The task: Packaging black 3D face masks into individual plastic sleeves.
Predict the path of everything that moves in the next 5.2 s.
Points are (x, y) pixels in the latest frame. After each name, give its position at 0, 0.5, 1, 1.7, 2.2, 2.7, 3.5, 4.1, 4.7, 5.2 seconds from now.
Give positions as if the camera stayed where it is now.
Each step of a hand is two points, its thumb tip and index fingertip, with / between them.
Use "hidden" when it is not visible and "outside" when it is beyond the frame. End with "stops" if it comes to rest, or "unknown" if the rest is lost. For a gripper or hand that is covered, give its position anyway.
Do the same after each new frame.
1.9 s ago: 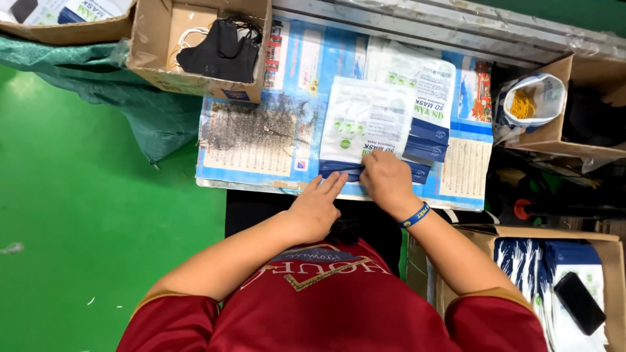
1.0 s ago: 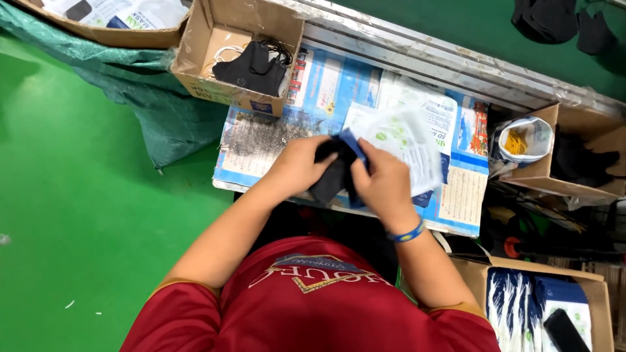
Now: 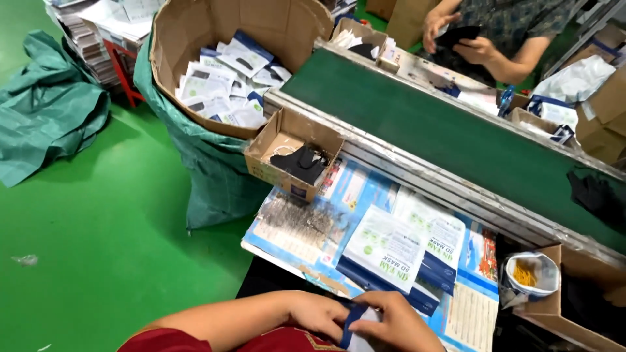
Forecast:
white and blue plastic mask sleeve: (362, 330) (356, 311) (310, 129) (241, 58) stops
white and blue plastic mask sleeve: (383, 249) (383, 249) (383, 249) (440, 240) (444, 241) (446, 248) (437, 231) stops
bunch of black masks: (599, 196) (599, 196) (599, 196) (599, 196) (599, 196) (599, 196) (599, 196) (599, 196) (417, 102) (422, 106)
left hand: (341, 343)/(351, 346) (358, 294)/(361, 287) (298, 161)/(294, 171) (335, 248)/(335, 225) (398, 257)/(388, 227) (365, 227)/(360, 202) (324, 230)/(321, 207) (322, 238)/(322, 219) (353, 209)/(355, 191) (396, 131)/(376, 111)
right hand: (352, 334)/(353, 304) (374, 292)/(372, 289) (445, 276)/(439, 273) (458, 268)/(458, 278) (462, 268)/(470, 259) (484, 280)/(475, 264) (470, 271)/(468, 260) (539, 186)/(570, 182) (414, 135)/(421, 133) (401, 144)/(408, 135)

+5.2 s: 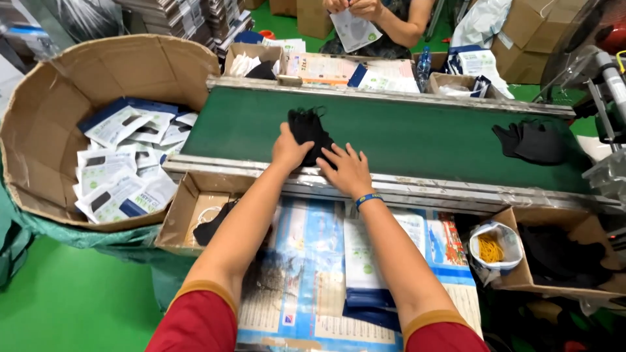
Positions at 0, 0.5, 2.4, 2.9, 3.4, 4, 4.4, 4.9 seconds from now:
white and blue plastic mask sleeve: (372, 262) (372, 262) (372, 262) (372, 262) (372, 262) (347, 274) (348, 278) (346, 283)
bunch of black masks: (310, 135) (267, 320) hidden outside (272, 346) outside stops
left hand: (312, 146)/(286, 131) (285, 300)/(268, 251) unknown
right hand: (319, 162)/(325, 147) (310, 300)/(296, 275) unknown

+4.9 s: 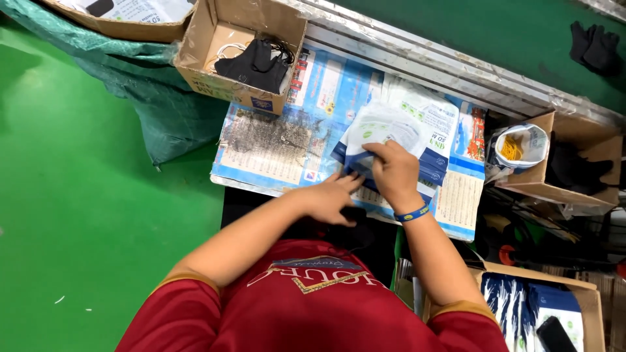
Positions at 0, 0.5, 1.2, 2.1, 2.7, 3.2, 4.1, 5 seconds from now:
white and blue plastic mask sleeve: (383, 142) (401, 145) (356, 184) (351, 208) outside stops
white and blue plastic mask sleeve: hidden hidden (353, 122) (353, 122) (353, 122) (381, 89) (419, 128) (419, 128)
bunch of black masks: (347, 227) (332, 161) (325, 176) hidden hidden hidden hidden hidden
bunch of black masks: (595, 47) (595, 47) (595, 47) (595, 47) (595, 47) (595, 47) (595, 47) outside
left hand: (350, 226)/(358, 207) (335, 153)/(335, 137) (327, 197)/(341, 189) (340, 204)/(343, 193) (322, 151)/(320, 118) (353, 126)/(366, 110) (308, 133)/(307, 111) outside
right hand: (376, 157)/(365, 147) (355, 162)/(356, 143) (337, 206)/(347, 168) (367, 206)/(358, 198) (462, 164)/(472, 151) (420, 164)/(429, 148) (520, 60)/(555, 40) (399, 5)/(404, 5)

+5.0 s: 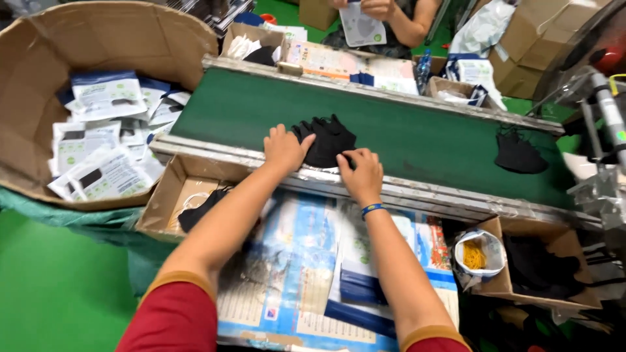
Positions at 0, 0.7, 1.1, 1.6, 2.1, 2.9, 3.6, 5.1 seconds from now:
white and blue plastic mask sleeve: (362, 262) (362, 262) (362, 262) (362, 262) (370, 264) (370, 265) (351, 267) outside
bunch of black masks: (325, 142) (307, 260) (282, 293) (298, 289) outside (364, 329) (312, 300) hidden
left hand: (319, 142)/(296, 139) (289, 282)/(272, 215) (269, 307)/(263, 272) (269, 327)/(275, 288) outside/(298, 332) (345, 342)/(352, 321) (307, 308)/(318, 293) outside
right hand: (339, 157)/(344, 155) (304, 283)/(305, 251) (278, 311)/(276, 278) (293, 323)/(290, 306) (374, 311)/(373, 293) (375, 280)/(363, 272) (322, 323)/(320, 294) outside

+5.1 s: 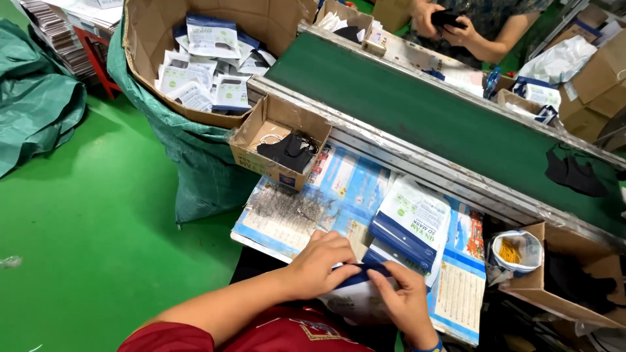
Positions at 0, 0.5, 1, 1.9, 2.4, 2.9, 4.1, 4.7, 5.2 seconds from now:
white and blue plastic mask sleeve: (360, 291) (394, 293) (383, 288) (232, 62) stops
bunch of black masks: (574, 173) (574, 173) (574, 173) (574, 173) (574, 173) (574, 173) (574, 173) (394, 113) (404, 108)
left hand: (356, 277)/(352, 268) (364, 286)/(354, 277) (361, 285)/(361, 264) (301, 211)/(304, 197) (302, 220)/(298, 202) (300, 219)/(297, 201) (299, 225)/(293, 207) (333, 198)/(332, 174) (400, 107)/(379, 94)
right hand: (373, 275)/(374, 273) (429, 281)/(429, 271) (402, 283)/(400, 277) (449, 268)/(454, 264) (440, 264)/(446, 257) (430, 265)/(437, 261) (503, 177)/(531, 168) (403, 126)/(407, 126) (405, 122)/(423, 119)

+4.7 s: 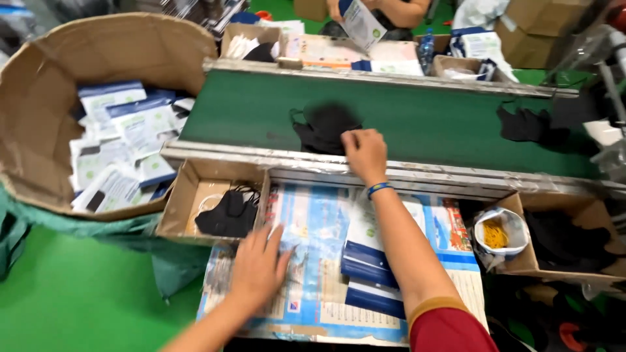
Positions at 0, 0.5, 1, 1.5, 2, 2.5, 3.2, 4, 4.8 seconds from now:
white and blue plastic mask sleeve: (372, 240) (372, 240) (372, 240) (372, 240) (372, 240) (372, 240) (384, 232) (417, 238) (352, 306)
bunch of black masks: (327, 129) (336, 119) (324, 206) (290, 294) (297, 293) outside (376, 315) (351, 258) hidden
left hand: (288, 253)/(278, 227) (334, 116)/(309, 108) (316, 225)/(292, 161) (291, 314)/(279, 262) (294, 303)/(288, 263) outside (375, 312)/(370, 289) (349, 252)/(349, 240) (338, 297)/(355, 289)
right hand: (343, 137)/(349, 133) (344, 131)/(363, 118) (359, 214)/(341, 204) (301, 298)/(295, 274) (302, 307)/(302, 275) (361, 316)/(355, 299) (394, 259)/(396, 256) (389, 237)/(382, 229) (325, 341)/(313, 309)

